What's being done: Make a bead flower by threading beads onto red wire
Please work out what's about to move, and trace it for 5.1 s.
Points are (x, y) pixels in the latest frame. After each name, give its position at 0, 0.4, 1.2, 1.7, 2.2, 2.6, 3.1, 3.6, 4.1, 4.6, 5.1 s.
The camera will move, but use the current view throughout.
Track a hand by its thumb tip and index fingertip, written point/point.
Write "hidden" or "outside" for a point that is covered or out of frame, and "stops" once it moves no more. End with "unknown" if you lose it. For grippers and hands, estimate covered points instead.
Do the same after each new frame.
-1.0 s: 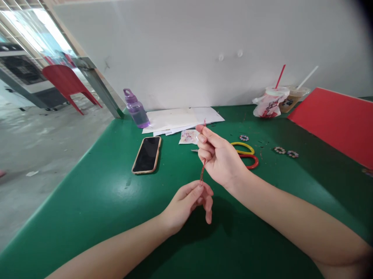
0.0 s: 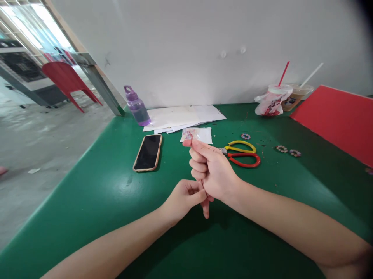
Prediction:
bundle of thin red wires: (202, 182) (204, 183) (196, 162) (190, 160) (186, 167) (189, 178) (201, 180) (201, 188) (191, 187) (192, 183) (194, 185)
left hand: (210, 191)/(211, 202) (208, 187)/(211, 196) (191, 171)/(190, 180) (184, 171)/(186, 171) (179, 178)/(180, 178) (176, 182)/(177, 195) (183, 190)/(192, 200) (190, 179)/(209, 184) (201, 187)/(200, 203) (193, 184)/(197, 204) (195, 186)/(199, 204)
right hand: (194, 141)/(187, 144) (189, 142)/(181, 148) (210, 122)/(208, 129) (207, 128)/(205, 140) (209, 127)/(211, 147) (210, 133)/(213, 157) (228, 123)/(228, 152) (207, 134)/(214, 163) (190, 149)/(193, 168) (194, 145)/(191, 160) (197, 139)/(195, 156)

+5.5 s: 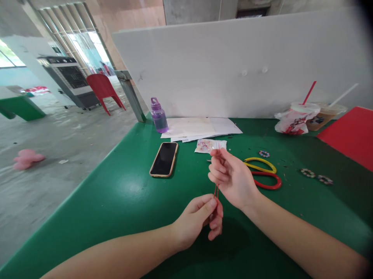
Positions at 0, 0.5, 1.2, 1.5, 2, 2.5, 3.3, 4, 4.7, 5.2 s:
bundle of thin red wires: (216, 189) (216, 153) (219, 175) (206, 167) (197, 163) (202, 162) (207, 165) (210, 168) (200, 162) (206, 160)
left hand: (216, 197)/(219, 214) (213, 193)/(213, 209) (214, 197)/(213, 218) (206, 189)/(207, 206) (201, 184)/(206, 199) (206, 186)/(208, 202) (210, 188)/(212, 205) (212, 192)/(213, 209) (203, 182)/(207, 199) (205, 183)/(207, 200)
right hand: (222, 148)/(215, 155) (212, 157)/(208, 167) (223, 142)/(212, 144) (208, 154)/(198, 165) (199, 172)/(196, 170) (202, 166)/(201, 166) (206, 160)/(206, 163) (208, 157)/(208, 162) (202, 179)/(195, 176) (203, 177)/(200, 176)

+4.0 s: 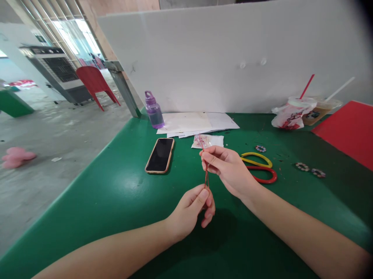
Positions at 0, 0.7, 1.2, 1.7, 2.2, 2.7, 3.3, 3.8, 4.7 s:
bundle of thin red wires: (206, 164) (196, 158) (202, 156) (203, 156) (203, 162) (203, 170) (206, 177) (209, 177) (196, 162)
left hand: (208, 188)/(208, 205) (198, 179)/(202, 195) (200, 179)/(203, 196) (202, 182)/(202, 200) (206, 188)/(205, 205) (211, 195)/(208, 215) (214, 200)/(210, 223) (216, 204)/(210, 228) (203, 179)/(203, 197)
right hand: (203, 153)/(203, 158) (197, 175)/(190, 173) (199, 173)/(195, 172) (199, 170)/(196, 172) (200, 168)/(198, 171) (201, 164)/(198, 168) (203, 159)/(200, 163) (205, 156)/(202, 160) (198, 174)/(193, 174)

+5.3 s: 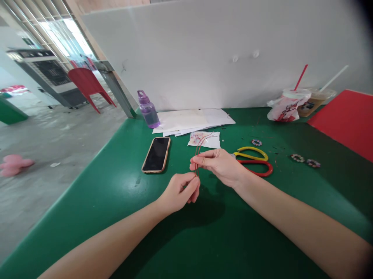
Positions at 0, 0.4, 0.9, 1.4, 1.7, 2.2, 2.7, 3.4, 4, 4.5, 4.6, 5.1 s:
bundle of thin red wires: (196, 155) (200, 160) (203, 164) (206, 168) (208, 170) (209, 171) (197, 162) (192, 151) (195, 165) (192, 164) (189, 165) (187, 171)
left hand: (199, 179)/(194, 199) (200, 183)/(194, 205) (203, 187)/(194, 209) (205, 193)/(195, 218) (206, 196)/(196, 220) (207, 197)/(197, 220) (200, 178)/(201, 193) (190, 170)/(199, 173) (192, 169)/(195, 169) (191, 167)/(192, 167) (187, 161)/(187, 161) (187, 160)/(186, 158)
right hand: (193, 160)/(193, 164) (196, 156)/(197, 162) (199, 150)/(200, 156) (204, 144)/(205, 150) (206, 143)/(206, 148) (208, 140)/(207, 144) (199, 145)/(195, 151) (192, 161)/(193, 160) (192, 160)/(192, 153) (192, 161)/(189, 164) (191, 162)/(188, 164) (188, 166)/(189, 169)

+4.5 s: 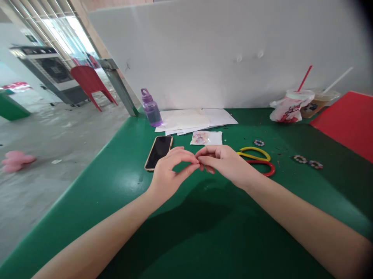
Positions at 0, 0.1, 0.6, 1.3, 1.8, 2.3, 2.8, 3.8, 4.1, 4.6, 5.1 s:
bundle of thin red wires: (198, 161) (195, 162) (193, 168) (186, 157) (182, 155) (189, 172) (185, 182) (189, 158) (195, 164) (203, 187) (206, 197)
single thin bent wire strand: hidden hidden hidden (200, 162) (216, 131) (209, 138) (206, 143) hidden hidden hidden hidden
left hand: (197, 165)/(198, 165) (193, 159)/(193, 158) (193, 157)/(192, 156) (184, 149)/(184, 150) (183, 150)/(181, 152) (195, 161)/(193, 162) (194, 160)/(192, 161) (189, 157)/(191, 157) (195, 162)/(196, 167) (202, 189)/(203, 191) (203, 202)/(203, 199)
right hand: (198, 158)/(195, 162) (198, 159)/(194, 162) (195, 163)/(195, 166) (201, 151)/(201, 155) (222, 131)/(220, 130) (214, 143)/(211, 143) (212, 145)/(209, 146) (198, 159)/(197, 157) (198, 168)/(202, 167) (209, 194)/(210, 189) (212, 201)/(214, 204)

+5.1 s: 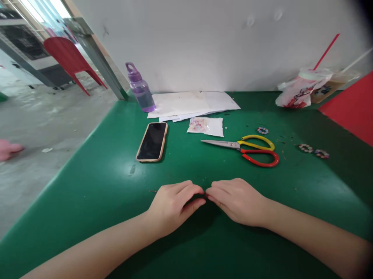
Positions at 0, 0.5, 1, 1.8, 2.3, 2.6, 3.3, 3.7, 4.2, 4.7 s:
bundle of thin red wires: (204, 194) (202, 198) (202, 199) (201, 202) (202, 202) (201, 202) (202, 200) (189, 194) (202, 196) (203, 199)
left hand: (201, 201)/(201, 197) (201, 202)/(199, 199) (201, 203)/(202, 200) (198, 202)/(201, 211) (198, 203)/(198, 213) (198, 205)/(199, 214) (196, 201)/(197, 208) (196, 197)/(198, 200) (198, 199)/(201, 196) (200, 202)/(202, 204)
right hand: (211, 199)/(213, 200) (210, 202)/(209, 200) (210, 202)/(206, 197) (216, 208)/(202, 197) (215, 208)/(201, 196) (214, 209)/(202, 199) (212, 201)/(212, 205) (209, 199)/(203, 191) (209, 201)/(206, 196) (216, 207)/(206, 196)

